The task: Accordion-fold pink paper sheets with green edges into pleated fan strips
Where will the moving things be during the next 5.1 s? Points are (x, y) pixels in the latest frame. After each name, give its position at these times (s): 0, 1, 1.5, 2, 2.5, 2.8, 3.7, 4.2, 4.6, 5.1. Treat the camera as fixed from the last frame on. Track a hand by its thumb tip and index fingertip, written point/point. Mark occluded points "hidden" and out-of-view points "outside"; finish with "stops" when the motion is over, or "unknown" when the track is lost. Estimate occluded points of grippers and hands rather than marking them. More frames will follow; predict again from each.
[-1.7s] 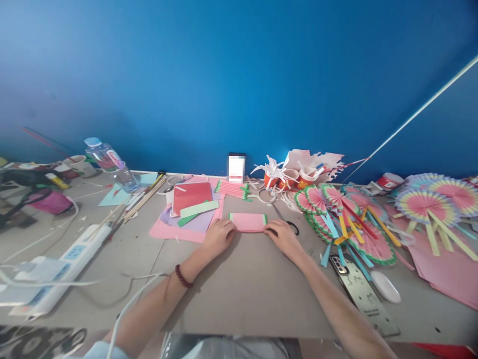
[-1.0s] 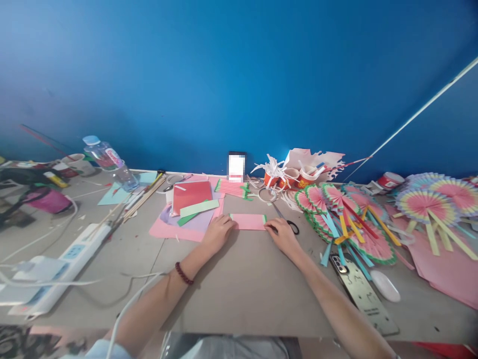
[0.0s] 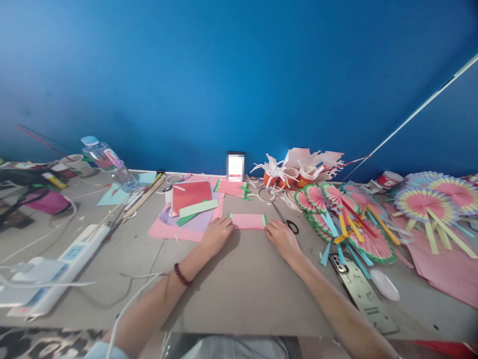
pink paper sheet with green edges: (247, 221) (248, 221) (248, 221) (247, 220) (247, 221) (248, 222) (245, 249) (249, 242) stops
left hand: (232, 228)/(233, 229) (239, 247)/(240, 231) (233, 230)/(239, 228) (235, 230)/(237, 232) (232, 236)/(237, 237) (234, 233)/(238, 230) (242, 241)/(250, 231) (240, 238)/(242, 235) (232, 239)/(243, 246) (239, 242)/(245, 244)
right hand: (267, 230)/(266, 233) (263, 243)/(259, 229) (266, 240)/(258, 230) (266, 234)/(259, 230) (268, 240)/(257, 230) (263, 236)/(259, 235) (262, 235)/(249, 229) (267, 234)/(257, 227) (268, 234)/(258, 228) (266, 229)/(260, 230)

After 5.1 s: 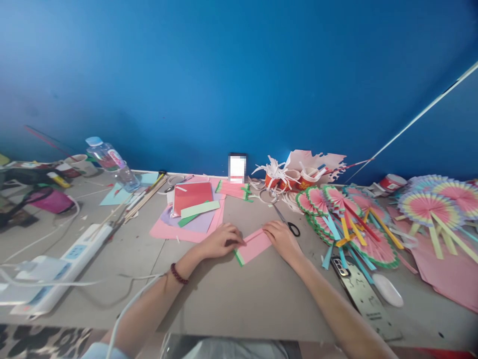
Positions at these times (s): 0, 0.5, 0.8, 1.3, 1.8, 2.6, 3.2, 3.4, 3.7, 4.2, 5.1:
pink paper sheet with green edges: (252, 245) (252, 244) (252, 249) (252, 253) (251, 237) (248, 223) (249, 221) stops
left hand: (239, 244)/(246, 246) (236, 233)/(240, 237) (237, 238)/(237, 240) (234, 245)/(237, 245) (233, 230)/(239, 233) (232, 226)/(237, 227) (236, 225)/(237, 226) (236, 225)/(237, 225) (236, 224)/(237, 225) (236, 224)/(237, 223) (231, 224)/(233, 226)
right hand: (267, 231)/(261, 232) (267, 232)/(266, 234) (266, 239)/(268, 240) (269, 243)/(269, 245) (269, 229)/(265, 232) (266, 227)/(263, 229) (264, 224)/(261, 224) (264, 225)/(260, 223) (264, 222)/(261, 221) (266, 221)/(262, 219) (268, 226)/(260, 223)

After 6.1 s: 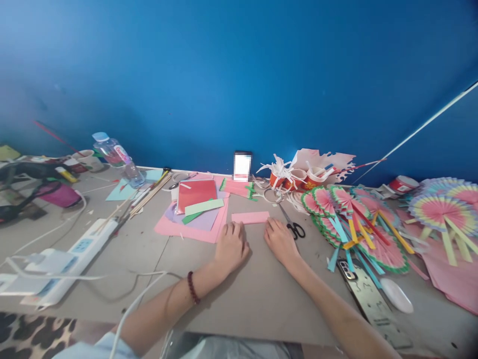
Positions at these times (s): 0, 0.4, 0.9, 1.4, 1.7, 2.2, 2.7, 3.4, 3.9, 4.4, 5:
left hand: (245, 241)/(243, 224) (242, 240)/(242, 231) (237, 226)/(240, 227) (238, 229)/(240, 231) (243, 239)/(246, 228) (245, 242)/(247, 227) (248, 243)/(249, 227) (247, 243)/(250, 226) (237, 224)/(240, 226) (236, 223)/(240, 224) (233, 219)/(241, 218)
right hand: (267, 229)/(265, 224) (266, 233)/(264, 226) (268, 230)/(264, 229) (268, 232)/(265, 234) (264, 239)/(261, 229) (259, 242)/(258, 230) (258, 242)/(253, 227) (259, 243)/(257, 228) (268, 231)/(262, 229) (267, 228)/(263, 229) (271, 227)/(266, 231)

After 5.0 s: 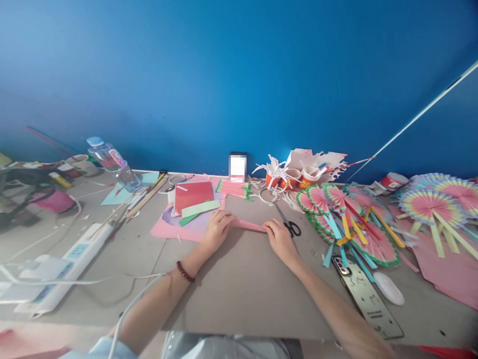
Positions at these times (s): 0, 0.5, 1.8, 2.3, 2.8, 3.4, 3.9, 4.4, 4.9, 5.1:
pink paper sheet with green edges: (247, 224) (239, 215) (249, 234) (249, 234) (250, 235) (250, 226) stops
left hand: (229, 220)/(237, 219) (247, 232)/(245, 230) (240, 228)/(242, 226) (240, 227)/(241, 227) (239, 230)/(242, 229) (236, 228)/(239, 228) stops
right hand: (267, 226)/(262, 230) (254, 237)/(248, 234) (265, 228)/(260, 226) (265, 229)/(261, 226) (265, 230)/(263, 228) (268, 228)/(262, 231) (267, 226)/(263, 229) (264, 227)/(261, 227) (265, 227)/(261, 229) (265, 228)/(261, 231)

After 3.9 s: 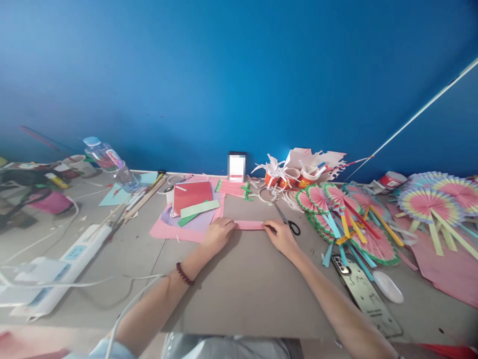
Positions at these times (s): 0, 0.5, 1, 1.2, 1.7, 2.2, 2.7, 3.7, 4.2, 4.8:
left hand: (234, 226)/(237, 228) (236, 226)/(238, 226) (236, 226)/(238, 226) (235, 227)/(237, 228) (231, 231)/(237, 230) (242, 245)/(242, 227) (242, 245)/(245, 228) (239, 229)/(243, 227) stops
right hand: (266, 226)/(262, 228) (264, 227)/(260, 226) (264, 227)/(260, 229) (264, 228)/(261, 231) (267, 236)/(259, 232) (260, 238)/(258, 231) (258, 239)/(256, 230) (260, 231)/(255, 230) (259, 228)/(257, 228) (262, 227)/(259, 229)

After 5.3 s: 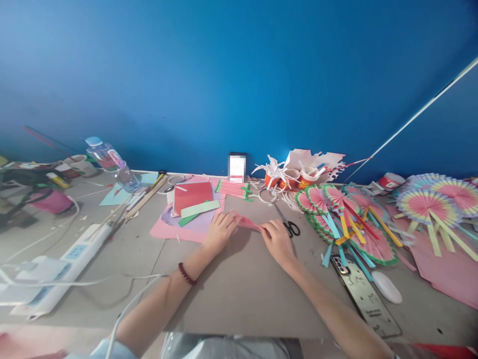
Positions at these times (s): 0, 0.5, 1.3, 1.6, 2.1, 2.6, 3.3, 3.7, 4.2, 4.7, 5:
left hand: (234, 224)/(239, 221) (247, 230)/(248, 234) (240, 231)/(246, 227) (239, 231)/(244, 228) (238, 230)/(242, 228) (235, 231)/(240, 230) (236, 226)/(240, 226) (235, 226)/(240, 225) (235, 227)/(238, 230) (232, 230)/(237, 232) (238, 243)/(241, 234)
right hand: (263, 227)/(260, 232) (255, 238)/(250, 239) (263, 228)/(254, 218) (258, 232)/(254, 224) (260, 229)/(257, 230) (260, 229)/(256, 231) (262, 225)/(258, 227) (259, 227)/(256, 227) (260, 227)/(256, 229) (266, 237)/(255, 230) (265, 240)/(255, 231)

